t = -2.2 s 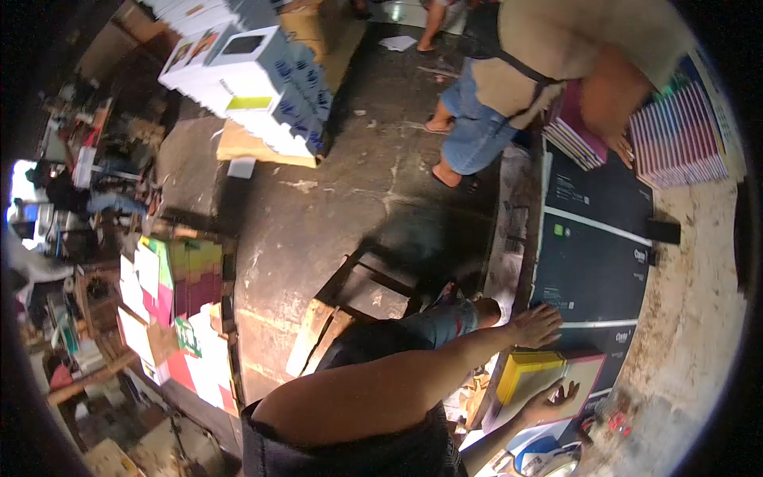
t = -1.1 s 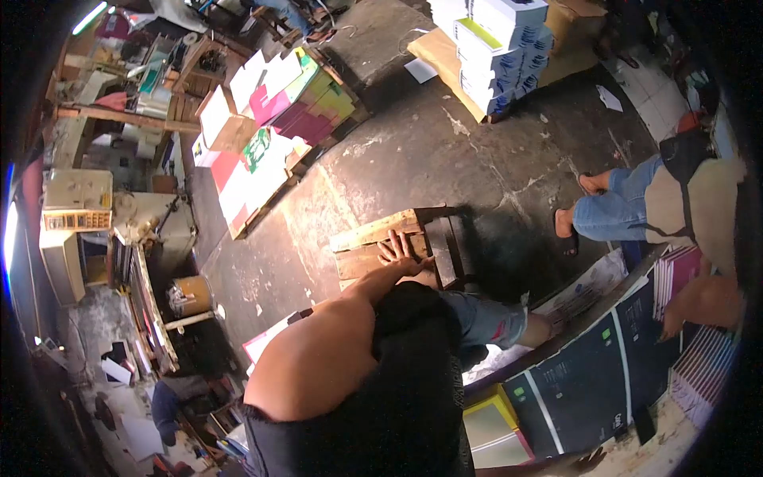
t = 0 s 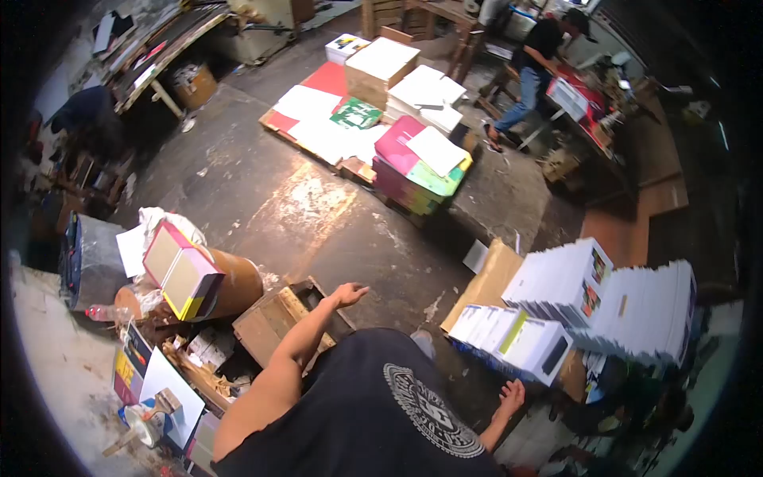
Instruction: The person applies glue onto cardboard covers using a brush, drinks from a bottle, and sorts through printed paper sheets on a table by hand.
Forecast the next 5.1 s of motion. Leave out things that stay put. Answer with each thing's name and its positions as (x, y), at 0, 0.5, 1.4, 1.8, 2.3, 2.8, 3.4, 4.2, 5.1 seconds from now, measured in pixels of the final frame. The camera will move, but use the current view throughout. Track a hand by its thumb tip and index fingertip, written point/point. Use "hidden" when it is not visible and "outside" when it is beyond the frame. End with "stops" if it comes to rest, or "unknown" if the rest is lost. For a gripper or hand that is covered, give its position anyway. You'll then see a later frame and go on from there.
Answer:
white printed proof sheets: (305, 104) (305, 104) (305, 104) (305, 104) (305, 104) (309, 106) (341, 137) (317, 109) (236, 121)
blue and yellow cover sheet with white back: (368, 142) (368, 142) (368, 142) (368, 142) (368, 142) (368, 142) (368, 142) (332, 104) (248, 124)
left hand: (367, 290)/(360, 291) (301, 285)/(303, 290) (275, 118)/(270, 118) (279, 129)/(273, 125) (284, 128)/(279, 125) (289, 130)/(284, 127) (291, 130)/(287, 127) (291, 129)/(285, 128) (264, 67)/(264, 68)
right hand: (512, 383)/(512, 380) (444, 242)/(445, 245) (312, 115)/(317, 116) (355, 114)/(356, 109) (338, 123)/(337, 123) (323, 116)/(326, 116) (360, 149)/(373, 156) (316, 113)/(321, 111) (213, 126)/(222, 126)

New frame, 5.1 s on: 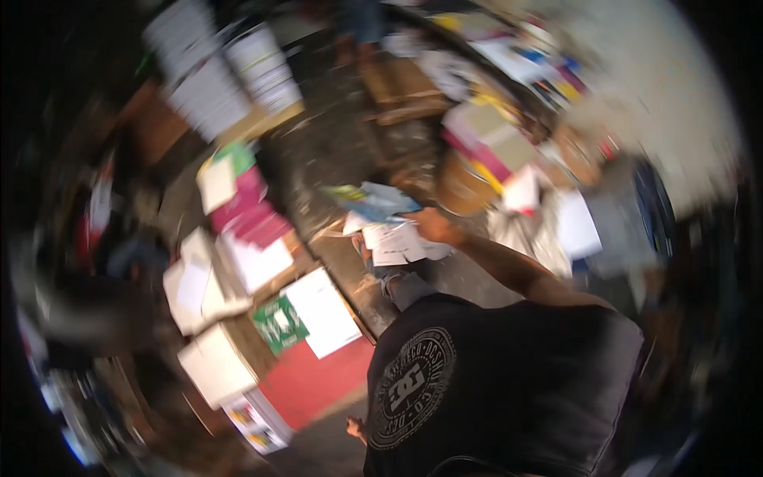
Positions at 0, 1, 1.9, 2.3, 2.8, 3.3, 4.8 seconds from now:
white printed proof sheets: (397, 242) (630, 198) (610, 226) (537, 239) (554, 234) (559, 222) hidden
blue and yellow cover sheet with white back: (372, 200) (639, 224) (534, 192) (415, 315) (400, 390) (376, 410) (310, 384)
left hand: (357, 401)/(360, 403) (564, 235)/(558, 231) (588, 191)/(583, 191) (545, 296)/(538, 297) (520, 325)/(514, 329) (489, 389)/(485, 396) (388, 419)/(389, 419)
right hand: (427, 223)/(410, 211) (651, 242)/(653, 236) (608, 249)/(612, 242) (537, 254)/(536, 253) (553, 259)/(554, 250) (582, 252)/(583, 255) (396, 360)/(395, 352)

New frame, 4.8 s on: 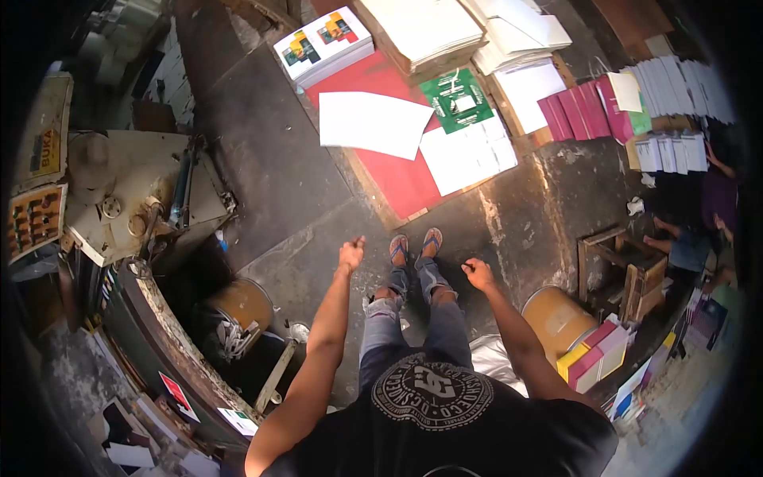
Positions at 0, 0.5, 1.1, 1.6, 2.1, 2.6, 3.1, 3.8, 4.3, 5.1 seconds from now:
blue and yellow cover sheet with white back: (373, 123) (373, 123) (373, 123) (372, 119) (434, 131) (475, 152) (470, 153) (468, 153) (466, 154) (476, 143)
left hand: (364, 242)/(358, 239) (308, 235)/(304, 236) (318, 114)/(311, 111) (332, 127)/(332, 132) (395, 159)/(394, 163) (452, 169)/(448, 174) (450, 174)/(448, 178) (447, 174)/(445, 177) (446, 176)/(444, 179) (433, 101)/(440, 109)
right hand: (463, 264)/(468, 261) (460, 206)/(462, 203) (446, 322)/(448, 330) (467, 289)/(470, 295) (450, 151)/(449, 156) (479, 228)/(490, 232) (471, 228)/(491, 231) (474, 224)/(488, 234) (472, 229)/(487, 236) (451, 153)/(450, 156)

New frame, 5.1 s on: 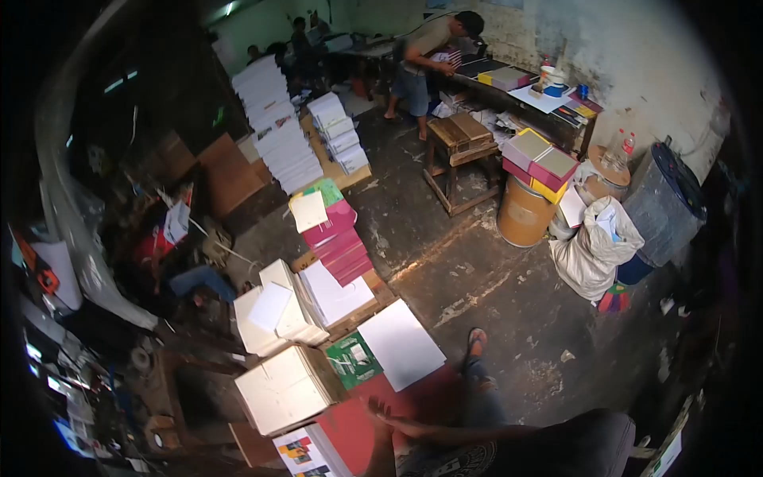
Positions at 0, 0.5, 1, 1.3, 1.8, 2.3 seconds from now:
left hand: (366, 406)/(371, 396) (455, 300)/(460, 299) (370, 290)/(372, 306) (361, 253)/(366, 270) (347, 106)/(350, 114) (340, 123)/(343, 131)
right hand: (405, 394)/(407, 391) (455, 318)/(460, 322) (540, 248)/(544, 256) (515, 218)/(514, 223) (461, 147)/(463, 154) (441, 146)/(446, 153)

